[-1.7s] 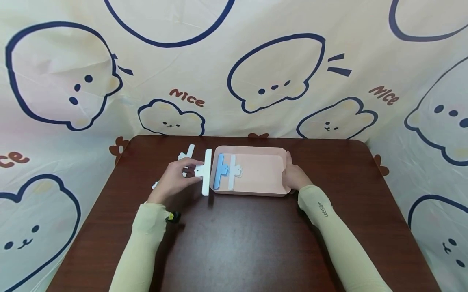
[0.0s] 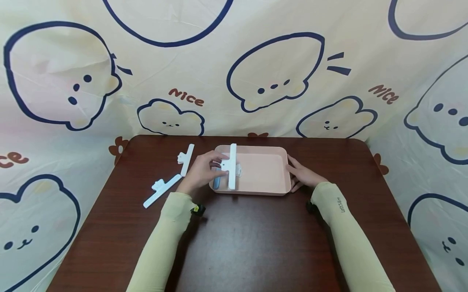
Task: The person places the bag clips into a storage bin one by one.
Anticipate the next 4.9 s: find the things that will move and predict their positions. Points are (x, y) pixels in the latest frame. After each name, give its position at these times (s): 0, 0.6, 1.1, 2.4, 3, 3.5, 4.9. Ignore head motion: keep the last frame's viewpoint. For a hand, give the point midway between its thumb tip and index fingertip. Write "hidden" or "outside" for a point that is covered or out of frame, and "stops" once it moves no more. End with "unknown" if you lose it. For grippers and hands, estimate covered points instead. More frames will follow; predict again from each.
white bag clip: (231, 166) (240, 168) (248, 169) (264, 169) (267, 170) (271, 171) (274, 172)
left hand: (224, 166) (233, 168) (240, 169) (258, 168) (261, 170) (264, 170) (268, 171)

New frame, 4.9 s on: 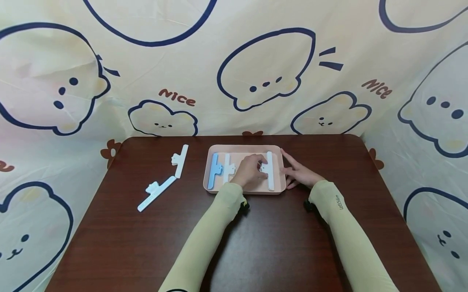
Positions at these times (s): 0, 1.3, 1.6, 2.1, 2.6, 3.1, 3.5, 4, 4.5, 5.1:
left hand: (263, 170) (266, 171) (267, 171) (267, 171) (268, 171) (268, 171) (268, 170) (269, 170) (269, 170) (256, 159)

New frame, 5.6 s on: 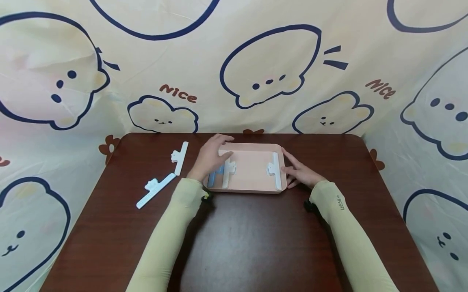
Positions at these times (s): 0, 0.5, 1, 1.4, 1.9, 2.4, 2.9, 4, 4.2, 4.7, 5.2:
white bag clip: (180, 157) (180, 157) (180, 157) (180, 157) (180, 158) (183, 160) (183, 162) (191, 154) (198, 153) (210, 153) (221, 153)
left hand: (228, 146) (198, 143) (177, 148) (172, 153) (172, 156) (175, 159) (176, 161) (184, 155) (190, 154) (202, 153) (214, 153)

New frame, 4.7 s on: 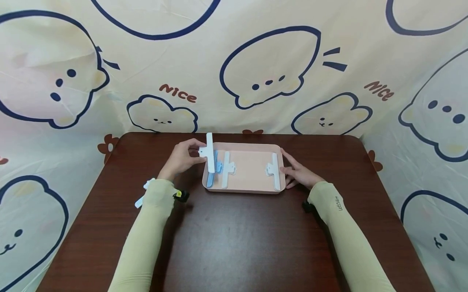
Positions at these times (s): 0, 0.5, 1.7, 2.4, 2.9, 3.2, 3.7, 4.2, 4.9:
white bag clip: (209, 152) (220, 153) (243, 160) (253, 165) (256, 168) (258, 169) stops
left hand: (201, 153) (213, 153) (236, 160) (246, 166) (250, 168) (252, 168) stops

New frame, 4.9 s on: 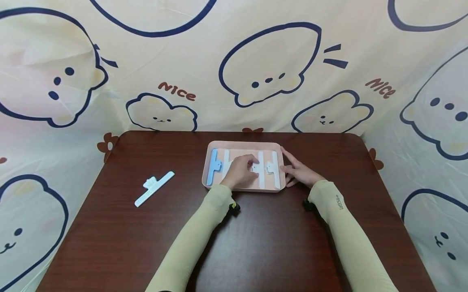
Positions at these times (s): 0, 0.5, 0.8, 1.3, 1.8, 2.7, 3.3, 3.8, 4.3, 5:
left hand: (254, 169) (255, 169) (255, 169) (255, 169) (253, 164) (196, 152) (159, 166) (147, 183) (151, 186) (152, 181)

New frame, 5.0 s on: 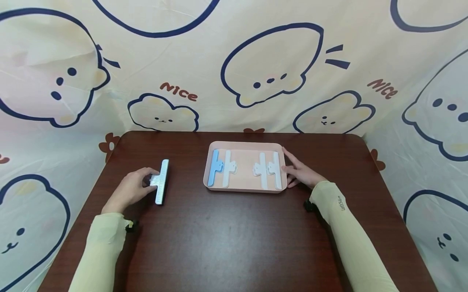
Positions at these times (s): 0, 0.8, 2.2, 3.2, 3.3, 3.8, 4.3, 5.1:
long pale blue bag clip: (161, 181) (175, 175) (213, 166) (223, 165) (224, 166) (234, 164) (239, 165) (245, 166)
left hand: (153, 181) (167, 176) (206, 167) (216, 165) (218, 166) (227, 164) (232, 165) (238, 166)

